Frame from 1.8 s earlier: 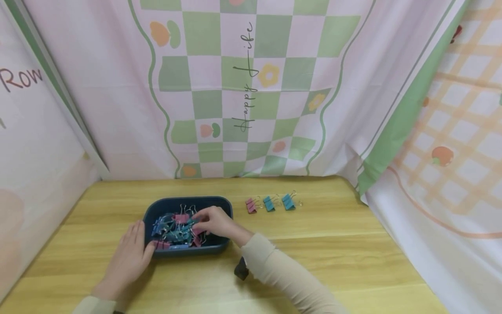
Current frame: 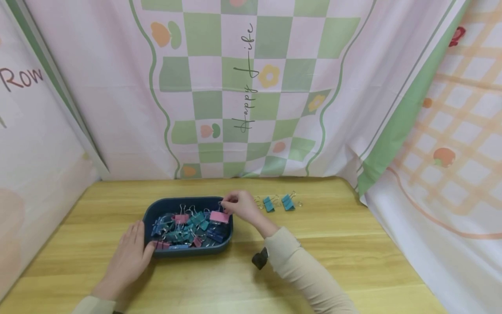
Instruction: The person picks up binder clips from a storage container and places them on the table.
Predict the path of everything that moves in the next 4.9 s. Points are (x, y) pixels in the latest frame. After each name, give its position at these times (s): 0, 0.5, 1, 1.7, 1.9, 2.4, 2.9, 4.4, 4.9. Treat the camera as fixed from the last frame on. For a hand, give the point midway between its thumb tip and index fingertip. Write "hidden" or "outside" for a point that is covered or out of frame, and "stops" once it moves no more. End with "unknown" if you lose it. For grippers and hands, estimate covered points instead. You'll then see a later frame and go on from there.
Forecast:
pink binder clip: (220, 216) (230, 208) (246, 195) (277, 182) (284, 181) (304, 187) (307, 198) (309, 202) (309, 202)
right hand: (232, 205) (246, 194) (265, 182) (299, 172) (307, 173) (327, 184) (330, 194) (339, 188) (317, 166)

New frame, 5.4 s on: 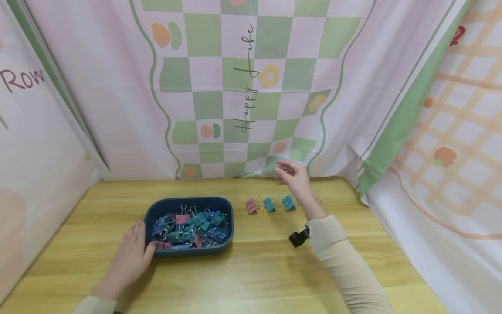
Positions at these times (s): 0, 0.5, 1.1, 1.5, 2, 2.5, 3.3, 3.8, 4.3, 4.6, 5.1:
blue binder clip: (217, 235) (217, 235) (217, 235) (217, 235) (215, 234) (212, 234) (211, 232) (220, 214) (245, 193) (258, 186) (280, 177)
right hand: (287, 166) (261, 177) (232, 204) (222, 223) (217, 232) (217, 237) (224, 222) (237, 203) (263, 183) (278, 176) (301, 168)

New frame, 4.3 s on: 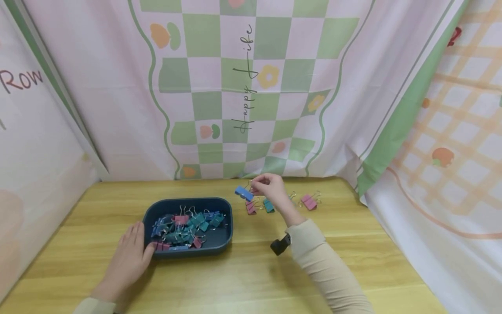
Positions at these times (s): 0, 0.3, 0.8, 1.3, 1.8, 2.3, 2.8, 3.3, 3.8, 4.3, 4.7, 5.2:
blue binder clip: (244, 194) (258, 186) (279, 178) (301, 173) (320, 180) (329, 192) (329, 204) stops
right hand: (263, 183) (277, 177) (300, 169) (324, 167) (343, 176) (351, 190) (351, 201) (352, 203) (353, 203) (352, 202) (355, 195) (341, 169)

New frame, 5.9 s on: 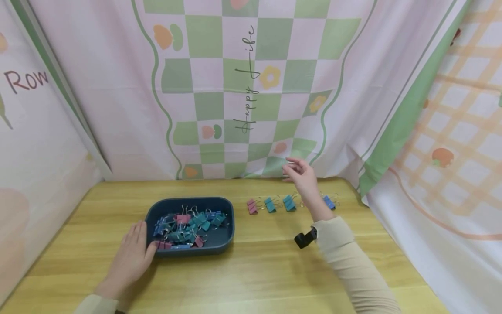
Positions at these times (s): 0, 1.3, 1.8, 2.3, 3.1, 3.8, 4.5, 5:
teal binder clip: (187, 236) (187, 236) (187, 236) (187, 236) (192, 227) (200, 215) (230, 207) (247, 210)
right hand: (295, 163) (219, 213) (210, 223) (208, 227) (210, 225) (221, 211) (252, 201) (267, 205)

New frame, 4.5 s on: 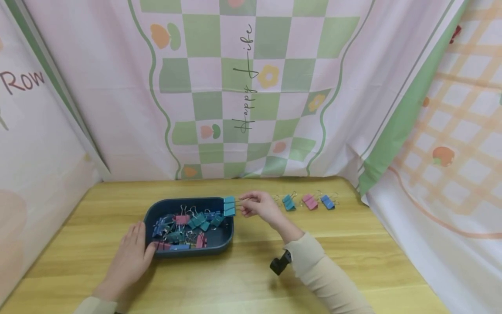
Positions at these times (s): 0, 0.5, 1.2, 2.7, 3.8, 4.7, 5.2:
teal binder clip: (229, 207) (246, 210) (254, 220) stops
right hand: (251, 201) (267, 205) (274, 212) (272, 197) (229, 207) (208, 232) (211, 234)

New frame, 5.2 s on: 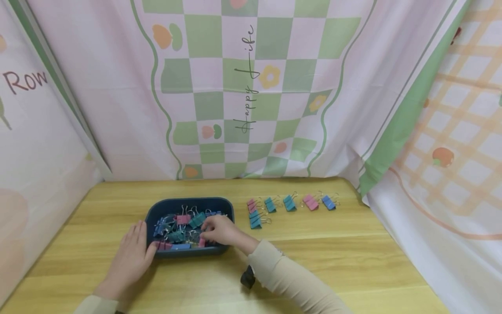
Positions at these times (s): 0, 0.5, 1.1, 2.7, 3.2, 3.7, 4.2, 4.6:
pink binder clip: (202, 240) (205, 231) (224, 214) (272, 211) (275, 216) stops
right hand: (212, 234) (221, 225) (243, 208) (296, 205) (297, 211) stops

